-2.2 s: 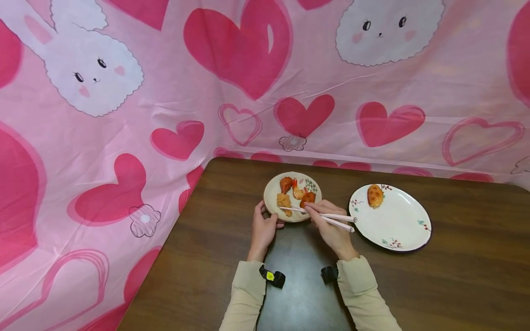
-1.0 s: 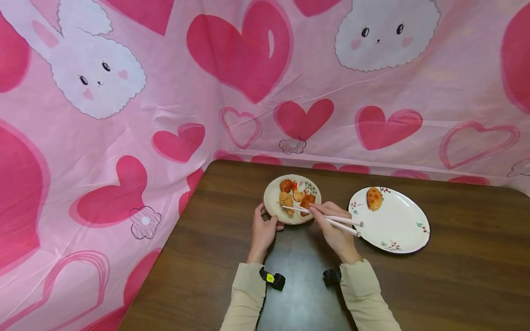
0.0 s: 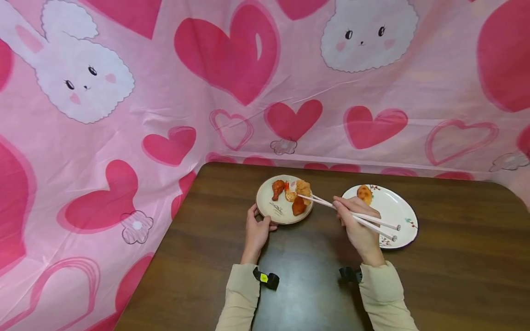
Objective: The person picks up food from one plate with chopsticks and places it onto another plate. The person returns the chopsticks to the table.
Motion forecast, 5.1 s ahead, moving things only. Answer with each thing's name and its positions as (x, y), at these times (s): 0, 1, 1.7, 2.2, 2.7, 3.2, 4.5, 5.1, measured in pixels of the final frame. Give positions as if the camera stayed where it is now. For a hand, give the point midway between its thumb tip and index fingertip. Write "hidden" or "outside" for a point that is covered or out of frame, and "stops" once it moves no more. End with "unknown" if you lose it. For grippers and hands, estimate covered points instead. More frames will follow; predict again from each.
pair of pale pink chopsticks: (345, 212) (399, 212) (430, 217) (437, 218) (436, 219) (432, 220) (420, 219) (425, 220)
golden breaded chicken piece: (303, 190) (349, 179) (378, 180) (387, 182) (388, 187) (387, 193) (386, 198) (386, 198)
right hand: (337, 202) (393, 198) (425, 200) (434, 201) (432, 204) (427, 205) (417, 206) (422, 206)

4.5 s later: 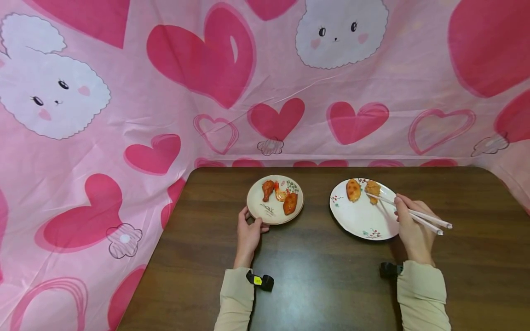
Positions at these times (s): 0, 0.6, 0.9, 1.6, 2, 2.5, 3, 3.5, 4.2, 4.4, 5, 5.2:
pair of pale pink chopsticks: (407, 210) (411, 210) (412, 210) (427, 210) (426, 209) (414, 207) (377, 202) (334, 197) (311, 194) (307, 194) (303, 192) (298, 193)
right hand: (403, 197) (407, 196) (408, 196) (419, 193) (419, 192) (406, 191) (370, 189) (326, 186) (304, 184) (301, 182) (295, 183) (288, 184)

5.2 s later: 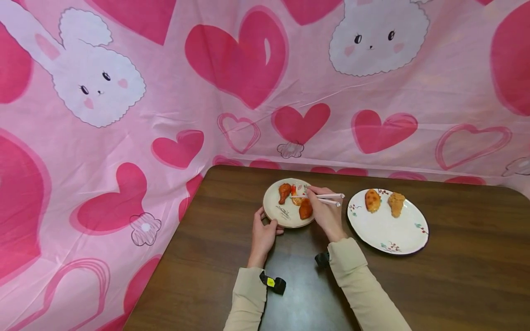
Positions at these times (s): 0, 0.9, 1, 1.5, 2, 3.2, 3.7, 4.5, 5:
pair of pale pink chopsticks: (317, 198) (315, 198) (315, 198) (318, 198) (320, 198) (316, 183) (322, 184) (316, 191) (310, 195)
right hand: (308, 188) (305, 190) (305, 190) (309, 189) (310, 188) (313, 178) (315, 181) (309, 190) (303, 197)

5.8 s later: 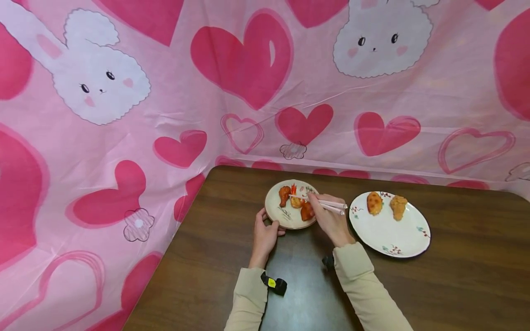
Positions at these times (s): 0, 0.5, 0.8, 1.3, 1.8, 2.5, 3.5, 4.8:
pair of pale pink chopsticks: (317, 201) (318, 200) (318, 200) (322, 202) (336, 205) (368, 213) (403, 224) (404, 229)
shrimp with red tail: (296, 200) (295, 196) (295, 194) (299, 193) (306, 190) (331, 193) (362, 201) (367, 216)
right hand: (309, 200) (309, 199) (311, 199) (314, 201) (328, 198) (359, 207) (395, 216) (395, 223)

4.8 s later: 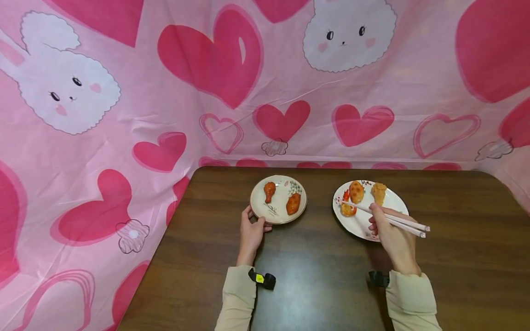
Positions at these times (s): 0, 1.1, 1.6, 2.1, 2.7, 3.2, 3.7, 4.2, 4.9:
pair of pale pink chopsticks: (383, 216) (374, 216) (378, 216) (382, 215) (379, 213) (351, 208) (317, 206) (298, 202) (293, 202)
right hand: (375, 210) (367, 210) (370, 210) (374, 209) (371, 206) (343, 203) (306, 201) (291, 197) (286, 197)

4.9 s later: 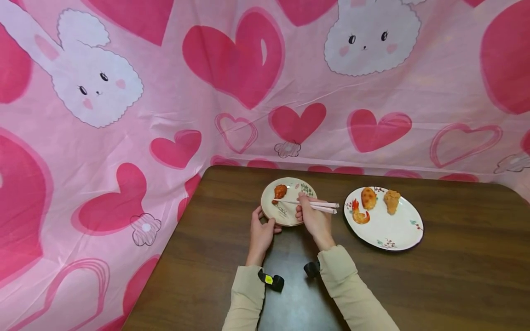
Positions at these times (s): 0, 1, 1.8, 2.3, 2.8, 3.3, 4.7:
pair of pale pink chopsticks: (305, 204) (310, 207) (310, 220) (313, 220) (313, 221) (317, 223) (341, 226)
reddish-brown chicken drumstick: (280, 193) (283, 200) (285, 201) (286, 201) (286, 201) (288, 198) (307, 194)
right hand: (298, 199) (304, 205) (303, 220) (307, 223) (307, 223) (309, 224) (335, 224)

